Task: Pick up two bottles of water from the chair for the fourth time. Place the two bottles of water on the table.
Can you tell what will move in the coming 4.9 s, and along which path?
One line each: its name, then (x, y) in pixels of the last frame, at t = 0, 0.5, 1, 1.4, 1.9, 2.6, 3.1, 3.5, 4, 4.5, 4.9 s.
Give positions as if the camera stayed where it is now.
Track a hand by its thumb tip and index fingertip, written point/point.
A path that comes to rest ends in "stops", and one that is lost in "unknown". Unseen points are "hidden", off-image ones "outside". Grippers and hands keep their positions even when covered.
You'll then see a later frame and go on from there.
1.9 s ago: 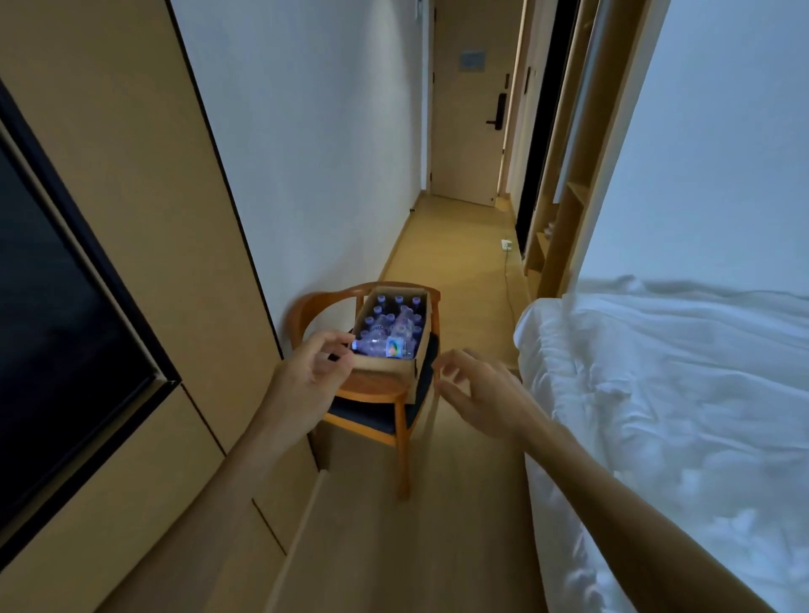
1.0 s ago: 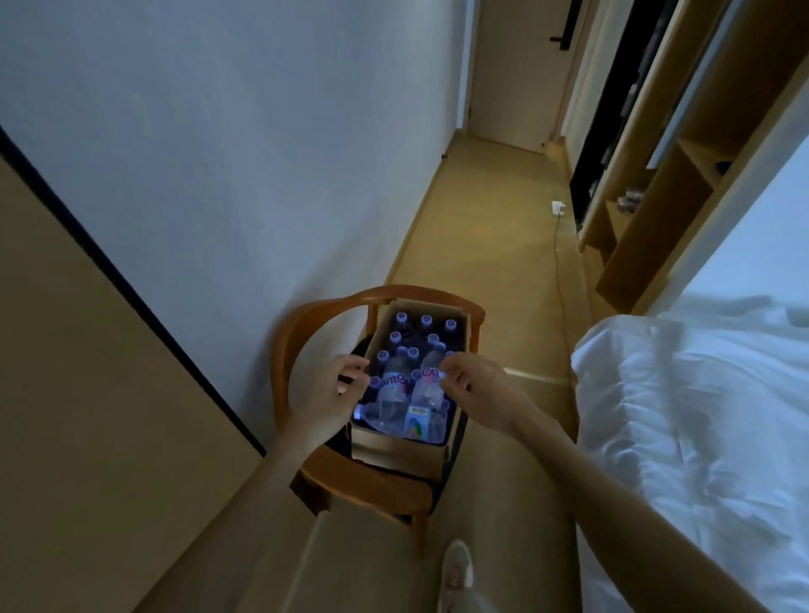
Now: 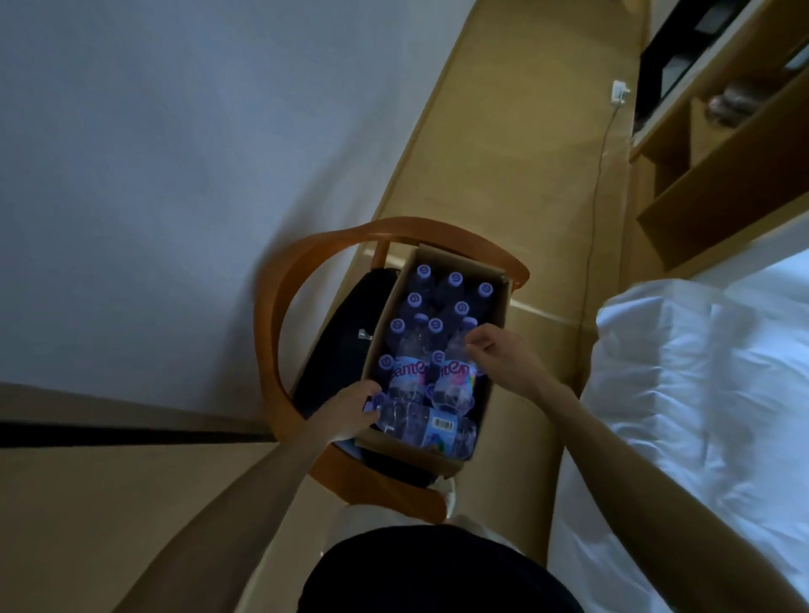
water bottle with purple cap: (423, 426) (422, 429) (433, 405) (453, 350) (430, 340) (361, 506) outside hidden hidden hidden hidden
water bottle with purple cap: (456, 373) (456, 373) (456, 373) (462, 359) (454, 373) (423, 386) outside outside hidden hidden hidden
left hand: (378, 413)/(379, 392) (385, 428)/(378, 416) (421, 369)/(415, 368) (443, 319)/(433, 323) (411, 318)/(406, 323) (325, 479)/(327, 487) outside unknown
right hand: (468, 345)/(467, 345) (471, 340)/(472, 346) (486, 320)/(483, 329) (475, 308)/(485, 324) (452, 323)/(469, 332) (400, 360)/(411, 347) outside unknown

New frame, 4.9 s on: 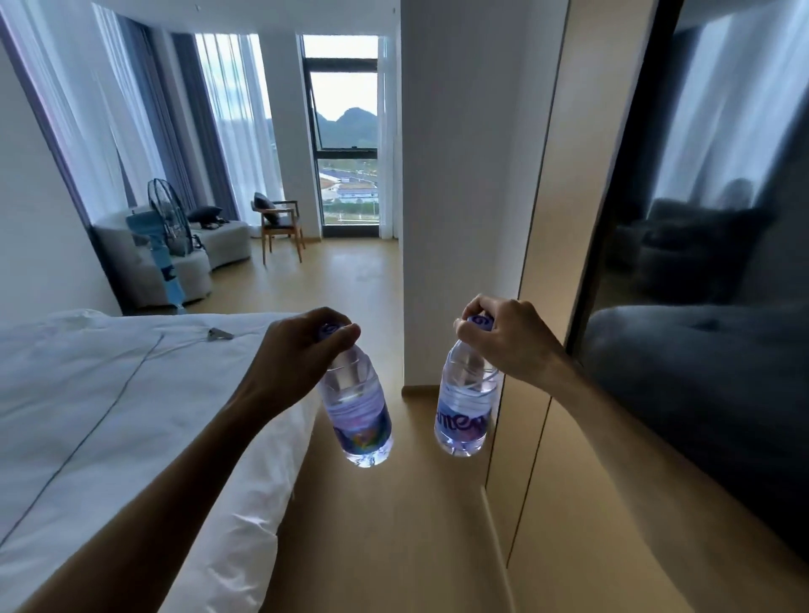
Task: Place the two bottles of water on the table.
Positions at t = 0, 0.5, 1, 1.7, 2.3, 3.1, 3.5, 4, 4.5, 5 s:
water bottle with purple cap: (354, 401) (341, 299) (352, 249) (326, 223) (319, 207) (324, 195) (334, 188) (351, 184) (368, 188) (388, 181)
water bottle with purple cap: (466, 392) (408, 287) (397, 238) (361, 215) (346, 202) (346, 192) (352, 186) (369, 181) (384, 184) (400, 180)
left hand: (351, 329)/(352, 329) (342, 242)/(343, 243) (351, 208)/(351, 208) (327, 192)/(326, 193) (320, 180)/(319, 182) (325, 174)/(324, 176) (334, 169)/(334, 170) (351, 169)/(351, 169) (369, 173)/(368, 174) (389, 167)/(388, 168)
right hand: (456, 322)/(464, 323) (402, 235)/(408, 235) (391, 204)/(395, 203) (358, 191)/(360, 189) (343, 181)/(345, 181) (343, 177)/(345, 177) (351, 171)/(353, 172) (367, 169)/(369, 171) (384, 173)/(385, 174) (402, 170)/(403, 171)

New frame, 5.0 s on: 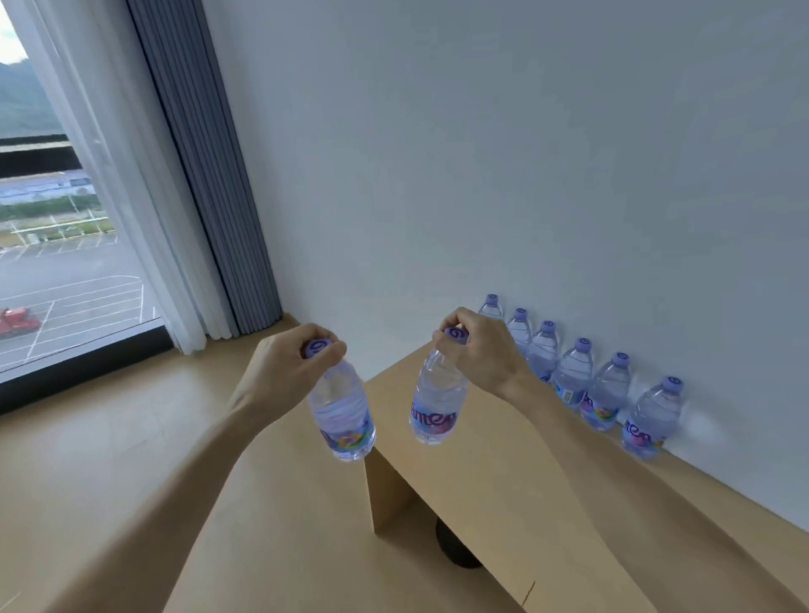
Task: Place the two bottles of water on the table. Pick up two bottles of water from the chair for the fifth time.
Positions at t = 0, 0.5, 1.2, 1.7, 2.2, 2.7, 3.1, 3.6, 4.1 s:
water bottle with purple cap: (339, 404) (389, 341) (455, 347) (467, 349) (467, 349) hidden hidden hidden hidden
water bottle with purple cap: (439, 391) (456, 333) (488, 354) (492, 356) (492, 356) hidden hidden hidden hidden
left hand: (341, 346)/(339, 353) (394, 295)/(393, 299) (456, 314)/(457, 316) (481, 301)/(477, 305) (537, 277)/(535, 286) (751, 378)/(759, 389) unknown
right hand: (437, 335)/(440, 339) (458, 298)/(460, 302) (488, 324)/(491, 327) (502, 311)/(512, 322) (582, 316)/(584, 333) outside unknown

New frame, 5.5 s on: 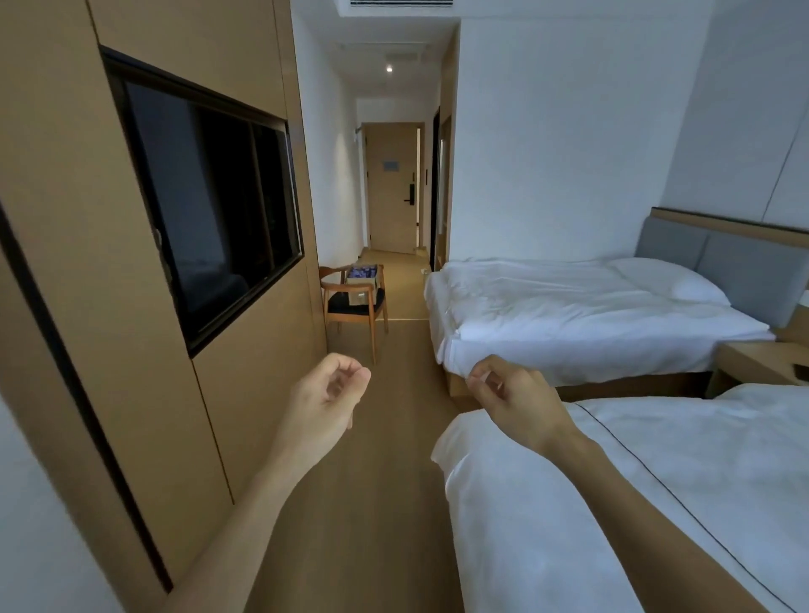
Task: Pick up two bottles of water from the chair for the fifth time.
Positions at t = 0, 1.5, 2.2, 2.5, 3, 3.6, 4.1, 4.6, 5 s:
left hand: (365, 374)/(368, 382) (374, 238)/(374, 241) (372, 228)/(372, 230) (367, 221)/(367, 223) (370, 224)/(370, 224) (364, 233)/(363, 236) (358, 252)/(359, 252) (359, 263)/(359, 265) (359, 270)/(354, 273)
right hand: (470, 379)/(471, 383) (405, 242)/(406, 244) (394, 234)/(395, 235) (387, 230)/(388, 230) (387, 229)/(387, 229) (379, 233)/(379, 234) (368, 245)/(369, 247) (368, 257)/(369, 259) (366, 261)/(367, 263)

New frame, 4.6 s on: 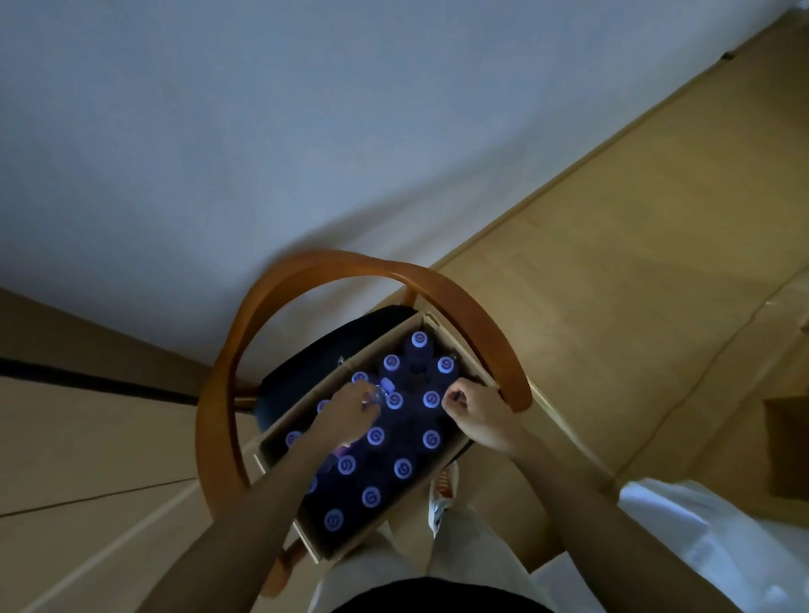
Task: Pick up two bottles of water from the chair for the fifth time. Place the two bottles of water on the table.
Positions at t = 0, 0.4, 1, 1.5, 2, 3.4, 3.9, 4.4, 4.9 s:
water bottle with purple cap: (354, 423) (354, 423) (364, 421) (344, 424) (307, 451) hidden hidden hidden hidden
water bottle with purple cap: (429, 404) (429, 404) (429, 405) (431, 406) (427, 401) outside hidden hidden hidden
left hand: (375, 405)/(374, 407) (390, 394)/(383, 373) (394, 396)/(379, 375) (366, 391)/(356, 373) (321, 412)/(302, 404) unknown
right hand: (443, 401)/(446, 404) (438, 392)/(441, 396) (427, 401)/(425, 386) (423, 412)/(425, 400) (424, 403)/(426, 394) unknown

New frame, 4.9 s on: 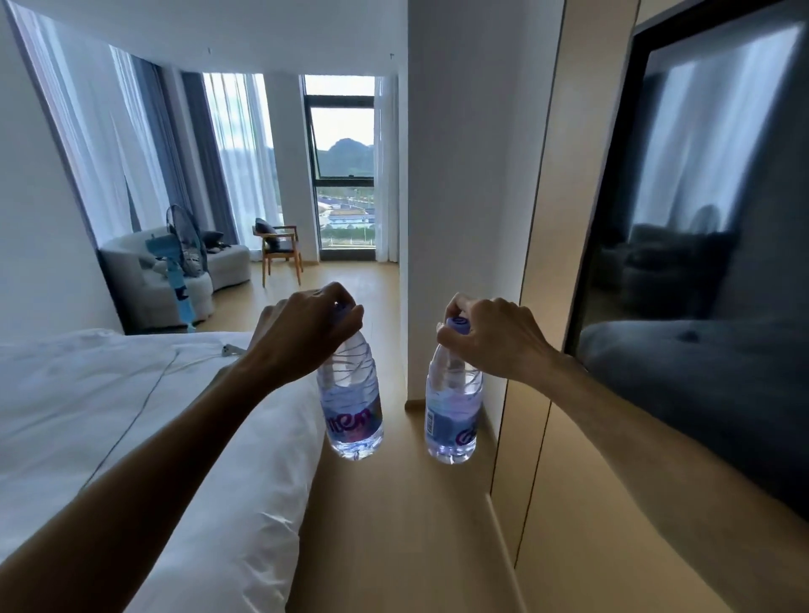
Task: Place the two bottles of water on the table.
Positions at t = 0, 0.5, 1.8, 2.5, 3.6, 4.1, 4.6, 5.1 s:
water bottle with purple cap: (349, 389) (352, 302) (334, 232) (335, 216) (339, 208) (353, 206) (375, 203) (403, 208)
water bottle with purple cap: (453, 397) (407, 304) (362, 229) (355, 218) (355, 209) (369, 208) (386, 205) (412, 211)
left hand: (359, 308)/(348, 301) (358, 254)/(350, 253) (337, 213)/(333, 214) (336, 202)/(333, 204) (341, 198)/(339, 199) (356, 196)/(354, 197) (379, 196)/(378, 197) (407, 201)/(406, 203)
right hand: (438, 326)/(451, 323) (397, 262)/(405, 262) (358, 210)/(361, 210) (350, 205)/(353, 205) (353, 199)/(356, 200) (369, 199)/(371, 201) (388, 199)/(390, 200) (415, 205)/(417, 206)

